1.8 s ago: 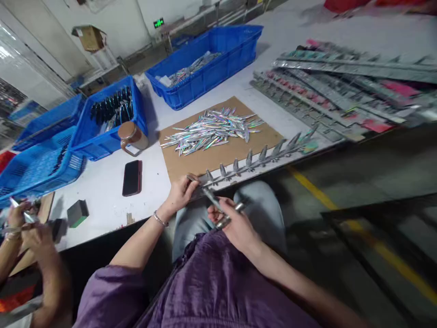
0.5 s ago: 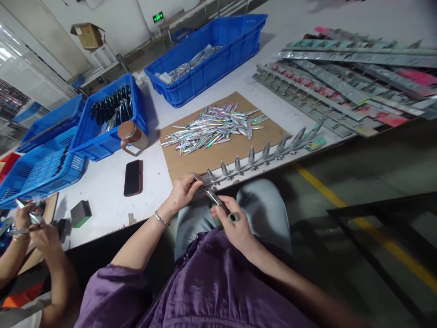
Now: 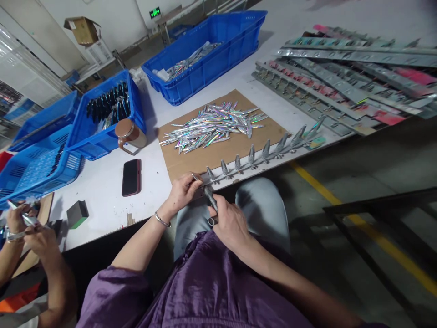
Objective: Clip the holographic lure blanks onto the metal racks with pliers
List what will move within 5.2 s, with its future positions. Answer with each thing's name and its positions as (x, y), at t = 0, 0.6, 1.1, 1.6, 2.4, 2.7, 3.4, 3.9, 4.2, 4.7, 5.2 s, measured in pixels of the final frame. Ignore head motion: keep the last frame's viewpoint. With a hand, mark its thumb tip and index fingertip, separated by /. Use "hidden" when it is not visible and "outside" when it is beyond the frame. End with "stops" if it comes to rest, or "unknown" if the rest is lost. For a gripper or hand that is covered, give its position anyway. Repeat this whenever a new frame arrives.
metal T-handle socket tool: (213, 204) (215, 201) (214, 204) (214, 199) (212, 202) (209, 203) (216, 210) (209, 208) (206, 208) (202, 209) (207, 207)
holographic lure blank: hidden hidden hidden hidden hidden hidden (174, 163) (165, 174) (177, 179) (181, 181) (189, 183)
left hand: (202, 181)/(202, 184) (204, 184)/(201, 186) (194, 189)/(202, 182) (200, 186)/(203, 185) (183, 156)/(187, 154) (205, 145)/(204, 144) (175, 165)/(175, 165) (167, 169)/(164, 172) (182, 182)/(183, 182) (187, 184)/(188, 187) (196, 188)/(195, 192)
right hand: (211, 209)/(210, 200) (216, 206)/(213, 198) (217, 198)/(210, 205) (221, 204)/(212, 195) (213, 206)/(212, 198) (212, 207)/(208, 198) (214, 213)/(212, 205) (210, 203)/(207, 207) (207, 203)/(204, 206) (201, 206)/(203, 210) (209, 203)/(203, 206)

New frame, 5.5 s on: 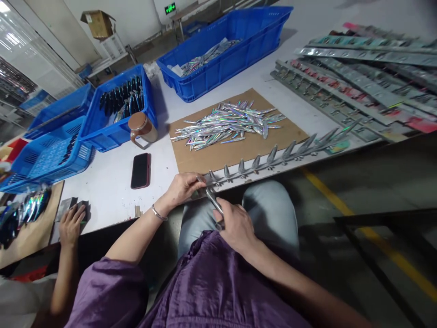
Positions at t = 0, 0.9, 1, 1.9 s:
right hand: (213, 210)/(213, 202) (215, 208)/(215, 202) (216, 207)/(216, 199) (219, 200)/(219, 207)

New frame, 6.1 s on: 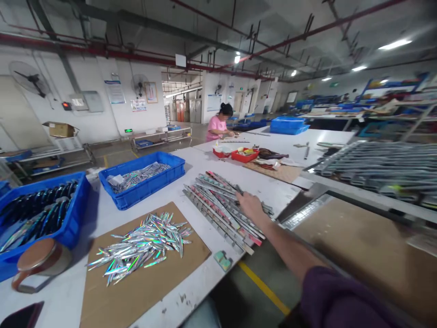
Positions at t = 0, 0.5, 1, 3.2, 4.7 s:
metal T-handle socket tool: (240, 191) (232, 191) (229, 225) hidden (231, 291)
metal clip rack with green ends: hidden (228, 199) (211, 222) (178, 317) (176, 307)
holographic lure blank: hidden hidden hidden (162, 250) (211, 253)
right hand: (241, 201)/(237, 196) (234, 197)/(231, 196) (220, 229)/(217, 226) unknown

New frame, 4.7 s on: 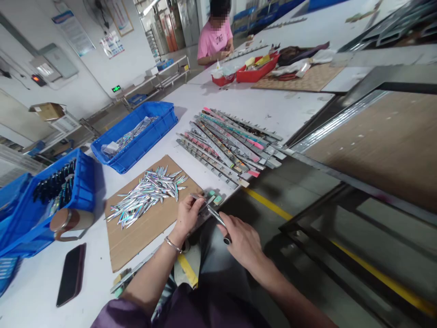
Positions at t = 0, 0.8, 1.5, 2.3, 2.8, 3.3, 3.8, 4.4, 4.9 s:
metal T-handle socket tool: (219, 220) (218, 223) (222, 227) (217, 221) (222, 225) (223, 225) (222, 230) (222, 224) (224, 222)
right hand: (219, 224)/(216, 219) (224, 216)/(213, 224) (223, 221)/(217, 224) (222, 226)/(216, 220) (222, 222)/(218, 222) (222, 215)/(218, 221) (221, 217)/(215, 230) (223, 217)/(218, 223) (222, 219)/(218, 220)

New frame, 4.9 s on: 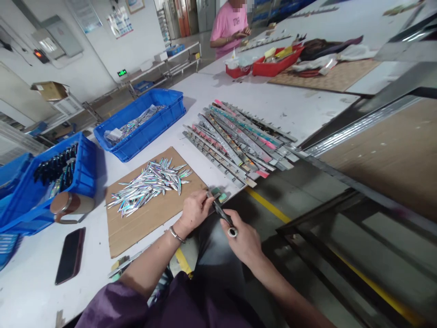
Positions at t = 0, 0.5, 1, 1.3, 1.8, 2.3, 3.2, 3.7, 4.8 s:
metal T-handle socket tool: (225, 218) (223, 215) (227, 219) (230, 233) (216, 229) (217, 227) (214, 226) (213, 227) (219, 224)
holographic lure blank: hidden hidden hidden (176, 182) (174, 197) (188, 202) (196, 200) (198, 201) (198, 204)
left hand: (212, 196)/(210, 202) (209, 201)/(212, 198) (211, 201)/(211, 202) (180, 190)/(179, 190) (185, 191)/(185, 198) (196, 204)/(197, 205) (201, 204)/(201, 208) (201, 204)/(202, 207) (201, 210)/(203, 210)
right hand: (224, 215)/(219, 216) (229, 220)/(224, 213) (227, 214)/(227, 220) (229, 229)/(229, 230) (211, 227)/(212, 226) (212, 230)/(212, 225) (216, 221)/(209, 226) (220, 219)/(209, 225) (215, 225)/(213, 224)

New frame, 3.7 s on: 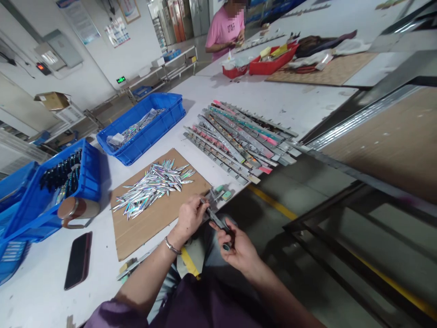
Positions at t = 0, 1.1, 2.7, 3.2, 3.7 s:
metal T-handle socket tool: (221, 227) (226, 224) hidden (220, 239) (218, 234)
metal clip rack with green ends: (178, 231) (178, 235) (186, 226) (175, 237) (177, 235)
holographic lure blank: hidden hidden (161, 209) (180, 206) (189, 207)
left hand: (207, 204)/(208, 206) (207, 210)/(209, 210) (155, 214)/(163, 210) (184, 206)/(186, 210) (190, 210)/(194, 213)

